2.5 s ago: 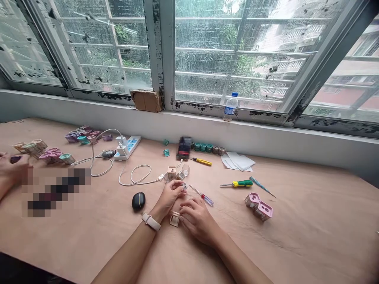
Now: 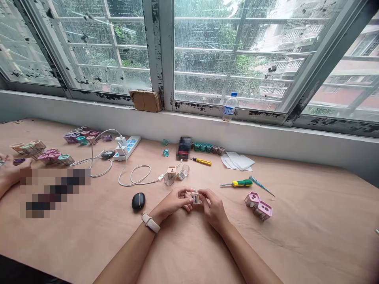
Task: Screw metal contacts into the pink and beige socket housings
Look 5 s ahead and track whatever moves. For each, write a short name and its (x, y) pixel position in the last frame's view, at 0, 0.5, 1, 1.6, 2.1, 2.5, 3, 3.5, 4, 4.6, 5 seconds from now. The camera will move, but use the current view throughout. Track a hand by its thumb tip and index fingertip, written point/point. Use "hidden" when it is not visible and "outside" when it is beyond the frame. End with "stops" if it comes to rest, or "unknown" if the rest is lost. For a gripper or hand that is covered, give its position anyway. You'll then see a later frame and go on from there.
small beige insert with metal contact: (195, 199) (195, 199) (193, 192) (194, 193) (194, 193) hidden hidden hidden hidden hidden hidden
left hand: (197, 200)/(196, 192) (195, 200)/(197, 194) (193, 192)/(194, 188) stops

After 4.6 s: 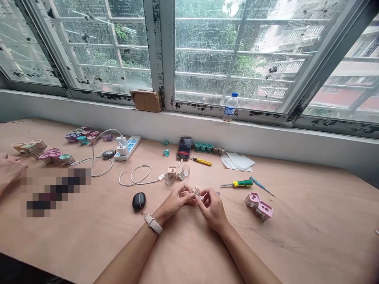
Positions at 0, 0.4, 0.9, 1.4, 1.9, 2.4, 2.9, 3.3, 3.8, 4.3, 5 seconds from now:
left hand: (196, 194)/(193, 194) (196, 194)/(193, 196) (197, 195)/(197, 187) (197, 197)/(197, 189) (197, 196)/(197, 189) (196, 194)/(197, 187) (197, 193)/(198, 188) (197, 193)/(198, 188) (198, 197)/(198, 189) (196, 195)/(196, 187) (174, 182)/(168, 174)
right hand: (197, 196)/(201, 197) (197, 197)/(201, 196) (196, 198)/(200, 197) (195, 197)/(199, 198) (194, 199)/(199, 199) (195, 197)/(199, 200) (196, 197)/(197, 203) (197, 196)/(197, 203) (198, 194)/(195, 195) (199, 193)/(197, 199) (203, 193)/(200, 197)

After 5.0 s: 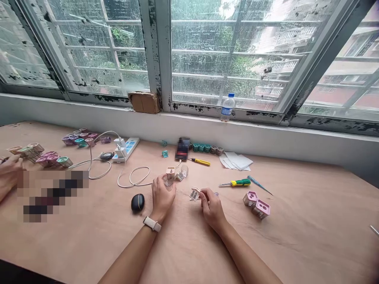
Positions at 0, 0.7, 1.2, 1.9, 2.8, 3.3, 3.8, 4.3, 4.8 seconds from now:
beige square housing cover: (195, 193) (201, 188) (199, 189) (193, 191) (181, 184) (176, 180) (175, 180) (168, 178) (169, 178)
small beige insert with metal contact: (193, 196) (200, 191) (197, 190) hidden hidden hidden hidden hidden hidden
clear square housing shell: (168, 181) (189, 192) (190, 194) (190, 194) (178, 188) (173, 184) (173, 184) (168, 183) (169, 183)
left hand: (172, 183)/(166, 174) (195, 195)/(191, 190) (195, 197)/(193, 192) (195, 196)/(193, 190) (182, 189)/(181, 185) (176, 186)/(177, 179) (176, 186)/(175, 176) (169, 185)/(167, 175) (170, 184)/(167, 176)
right hand: (201, 193)/(199, 197) (207, 190)/(204, 190) (205, 191)/(201, 191) (199, 195)/(193, 187) (201, 194)/(198, 188) (200, 195)/(197, 193) (200, 195)/(196, 194) (191, 187)/(186, 181) (182, 176)/(181, 179)

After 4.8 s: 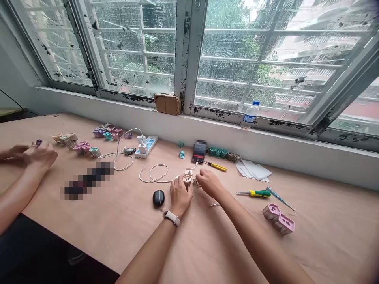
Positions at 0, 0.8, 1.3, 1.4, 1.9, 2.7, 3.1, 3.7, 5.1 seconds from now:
beige polygonal socket housing: (197, 180) (203, 175) stops
pink rectangular housing cover: (287, 222) (287, 222) (287, 222) (287, 222) (287, 222) (257, 229) (224, 205) stops
clear rectangular housing shell: (282, 227) (282, 227) (282, 227) (282, 227) (282, 227) (255, 236) (223, 214) hidden (224, 212)
left hand: (188, 185)/(186, 176) (187, 186)/(185, 176) (187, 185)/(185, 177) (186, 185)/(185, 177) (191, 182)/(183, 171) (203, 190)/(202, 182) (210, 197)/(212, 193) (221, 208)/(223, 211) (219, 207)/(222, 209)
right hand: (200, 179)/(198, 181) (203, 174)/(202, 168) (203, 176)/(202, 171) (203, 177)/(201, 170) (224, 191)/(224, 179) (253, 235)/(258, 229) (224, 205)/(220, 205) (221, 205)/(220, 209) (218, 206)/(218, 205)

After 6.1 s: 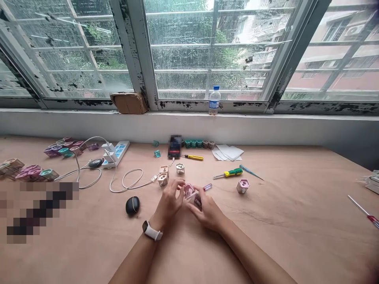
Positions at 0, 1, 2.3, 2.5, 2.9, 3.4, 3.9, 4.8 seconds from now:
pink rectangular housing cover: (189, 191) (182, 204) (182, 185) (182, 185) (181, 185) (183, 187) stops
clear rectangular housing shell: (194, 200) (201, 196) stops
screwdriver with red and clear handle: (203, 189) (203, 189) (201, 191) (201, 190) (209, 183) (204, 189) stops
left hand: (185, 190)/(189, 187) (186, 205)/(191, 189) (186, 188)/(185, 181) (185, 186)/(183, 179) (183, 185)/(184, 179) (187, 192)/(186, 181) stops
right hand: (189, 201)/(192, 187) (197, 199)/(197, 189) (212, 190)/(204, 183) (209, 191)/(204, 187) (210, 184)/(210, 183) (208, 189)/(208, 187) (207, 191)/(206, 189) (206, 191)/(205, 190)

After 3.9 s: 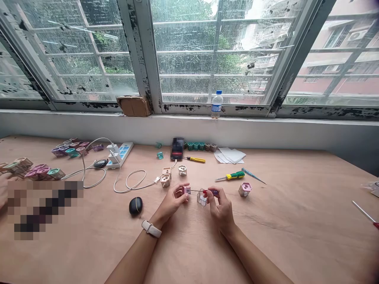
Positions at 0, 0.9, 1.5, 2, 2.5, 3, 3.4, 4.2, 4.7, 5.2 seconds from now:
screwdriver with red and clear handle: (205, 192) (206, 192) (206, 194) (206, 194) (205, 195) (204, 196) (206, 197) stops

